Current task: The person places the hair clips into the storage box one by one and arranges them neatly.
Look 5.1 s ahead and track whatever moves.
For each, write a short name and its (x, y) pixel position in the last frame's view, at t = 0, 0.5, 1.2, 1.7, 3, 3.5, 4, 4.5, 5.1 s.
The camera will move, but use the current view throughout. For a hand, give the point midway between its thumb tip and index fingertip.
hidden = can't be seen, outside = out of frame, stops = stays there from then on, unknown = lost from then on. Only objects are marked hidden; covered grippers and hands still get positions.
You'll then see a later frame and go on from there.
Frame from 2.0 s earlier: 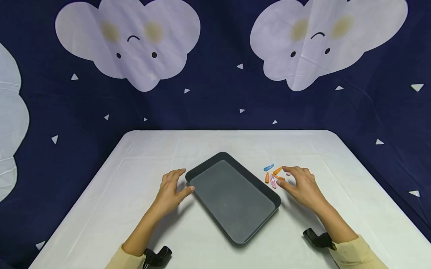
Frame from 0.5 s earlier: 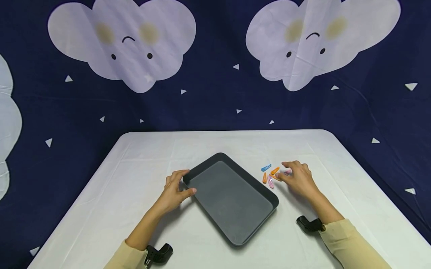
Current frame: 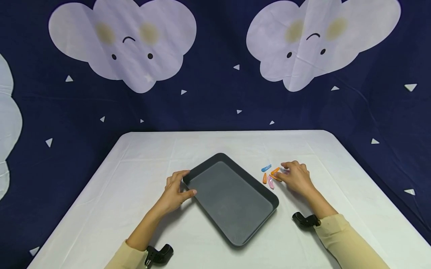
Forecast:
orange hair clip: (275, 171) (275, 171) (275, 171) (275, 171) (274, 171) (274, 171) (271, 168) (260, 161) (236, 164)
right hand: (280, 169) (278, 170) (277, 171) (277, 171) (275, 172) (275, 171) (272, 167) (260, 162) (236, 165)

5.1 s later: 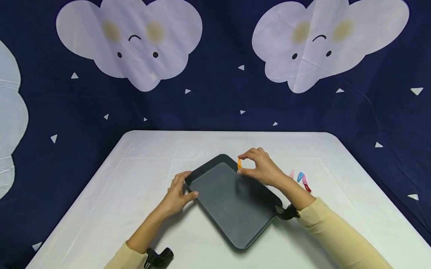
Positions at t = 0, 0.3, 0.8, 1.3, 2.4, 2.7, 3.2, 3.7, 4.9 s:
orange hair clip: (239, 164) (228, 169) (218, 177) (211, 186) (203, 195) (203, 195) (201, 194) (201, 195) (202, 199)
right hand: (239, 166) (228, 170) (217, 178) (210, 188) (201, 198) (201, 198) (200, 196) (200, 198) (201, 200)

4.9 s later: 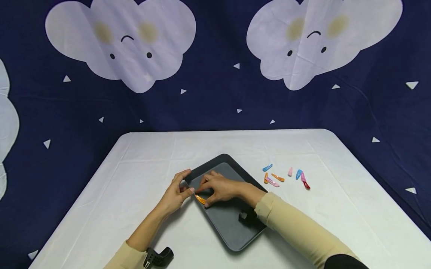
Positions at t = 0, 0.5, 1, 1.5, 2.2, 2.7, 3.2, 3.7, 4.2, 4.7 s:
right hand: (200, 201) (201, 201) (204, 194) (220, 178) (252, 164) (268, 162) (279, 161) (287, 164) (290, 168) (293, 171)

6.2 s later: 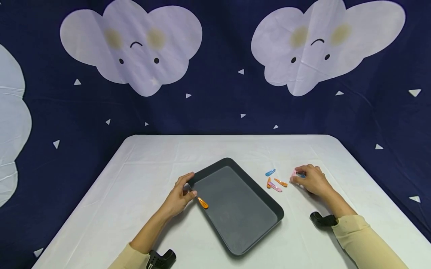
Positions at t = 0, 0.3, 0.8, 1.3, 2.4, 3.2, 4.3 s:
light pink hair clip: (293, 175) (292, 171) (278, 164) (259, 164) (228, 170) (216, 180) (209, 194)
right hand: (295, 174) (292, 170) (278, 165) (259, 165) (228, 171) (216, 180) (208, 195)

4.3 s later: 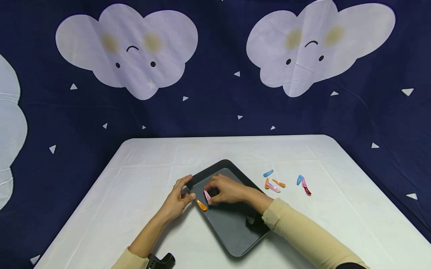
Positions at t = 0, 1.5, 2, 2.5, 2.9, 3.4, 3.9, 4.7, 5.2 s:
right hand: (206, 197) (205, 204) (205, 204) (208, 194) (214, 180) (229, 166) (249, 158) (269, 167) (272, 172)

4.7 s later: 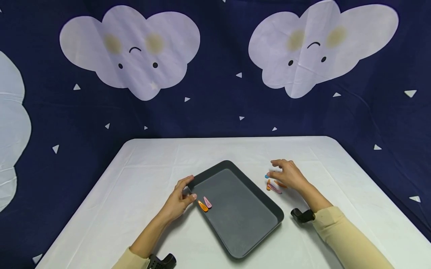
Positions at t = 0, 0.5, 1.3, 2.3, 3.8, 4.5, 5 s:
blue hair clip: (267, 176) (267, 176) (269, 174) (269, 174) (241, 165) (223, 175) (216, 185)
right hand: (271, 168) (273, 174) (270, 173) (270, 173) (241, 166) (222, 174) (215, 184)

